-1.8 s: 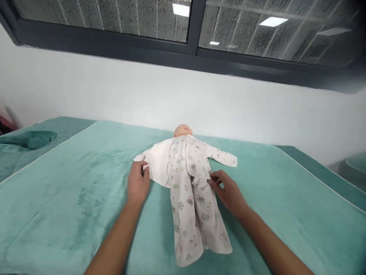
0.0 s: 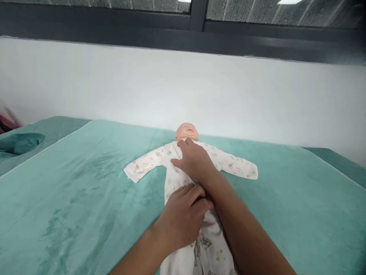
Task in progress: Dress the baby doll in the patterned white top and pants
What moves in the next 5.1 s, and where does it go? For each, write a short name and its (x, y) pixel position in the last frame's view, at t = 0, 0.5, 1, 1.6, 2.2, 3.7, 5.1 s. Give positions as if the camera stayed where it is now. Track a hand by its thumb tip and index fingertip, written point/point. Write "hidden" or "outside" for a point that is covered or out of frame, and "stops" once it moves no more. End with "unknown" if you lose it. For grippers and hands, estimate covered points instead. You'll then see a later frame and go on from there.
left hand: (201, 206)/(210, 211) (180, 165)/(185, 166) (183, 138)/(188, 138) (190, 136)/(193, 139) (193, 137)/(191, 135) (194, 149)/(194, 150) (192, 149)/(191, 146)
right hand: (176, 157)/(179, 151) (200, 142)/(203, 144) (198, 142)/(198, 146) (195, 135)/(192, 137) (191, 143)/(190, 140) (198, 150)/(197, 152) (192, 157)/(191, 149)

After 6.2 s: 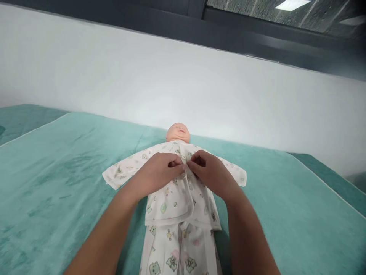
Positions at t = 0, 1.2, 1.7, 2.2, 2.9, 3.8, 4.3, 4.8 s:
left hand: (185, 165)/(177, 176) (189, 180)/(180, 190) (189, 178)/(182, 188) (191, 176)/(181, 187) (193, 178)/(181, 188) (186, 179)/(179, 186) (197, 175)/(187, 183) (194, 176)/(186, 188)
right hand: (190, 164)/(192, 168) (191, 177)/(191, 183) (194, 173)/(196, 179) (193, 172)/(198, 182) (191, 171)/(195, 184) (193, 173)/(200, 182) (193, 170)/(198, 180) (194, 169)/(198, 181)

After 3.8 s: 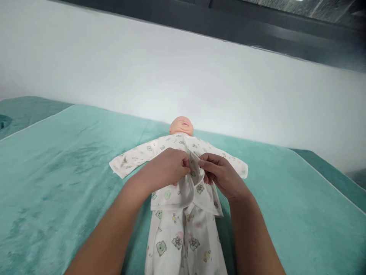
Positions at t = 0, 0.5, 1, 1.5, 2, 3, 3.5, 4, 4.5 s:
left hand: (191, 168)/(184, 174) (201, 162)/(191, 170) (199, 164)/(191, 175) (201, 167)/(189, 176) (192, 169)/(181, 168) (196, 166)/(192, 172) (193, 163)/(190, 170) (198, 169)/(185, 178) (198, 172)/(189, 182)
right hand: (197, 161)/(203, 171) (197, 159)/(202, 169) (198, 158)/(201, 170) (194, 172)/(199, 166) (194, 173)/(199, 166) (192, 172)/(198, 169) (193, 172)/(197, 170) (195, 162)/(196, 164) (196, 161)/(196, 162)

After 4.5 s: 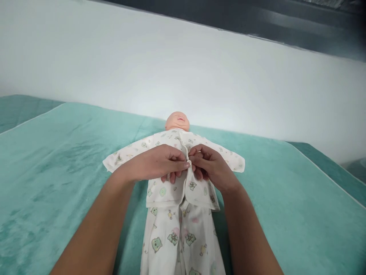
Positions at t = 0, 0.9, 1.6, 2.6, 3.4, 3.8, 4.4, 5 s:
left hand: (191, 168)/(182, 179) (177, 205)/(184, 198) (136, 167)/(134, 155) (98, 161)/(101, 147) (126, 154)/(126, 146) (126, 155)/(125, 147) (125, 155)/(125, 146) (128, 164)/(131, 151)
right hand: (190, 157)/(190, 157) (200, 195)/(191, 189) (220, 173)/(217, 174) (239, 155)/(239, 154) (203, 148)/(198, 143) (179, 139)/(186, 139) (180, 140)/(177, 142) (174, 188)/(164, 174)

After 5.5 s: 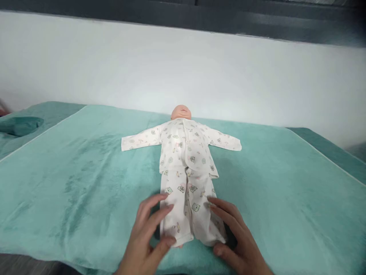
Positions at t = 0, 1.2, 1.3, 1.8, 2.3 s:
patterned white baby top: (184, 145) (184, 145) (184, 145) (185, 142) (187, 136)
patterned white baby pants: (189, 207) (192, 215) (192, 215) (188, 206) (189, 196)
left hand: (172, 230)/(174, 205) (161, 218)/(163, 201) (164, 180)/(158, 167) (171, 144)/(163, 140) (178, 137)/(172, 132)
right hand: (211, 237)/(210, 207) (231, 201)/(234, 209) (221, 164)/(222, 165) (205, 141)/(204, 141) (205, 139)/(202, 137)

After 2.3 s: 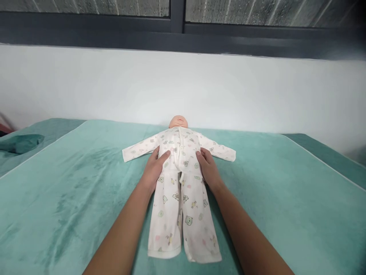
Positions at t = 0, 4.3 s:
right hand: (197, 152)/(196, 149) (226, 193)/(220, 169)

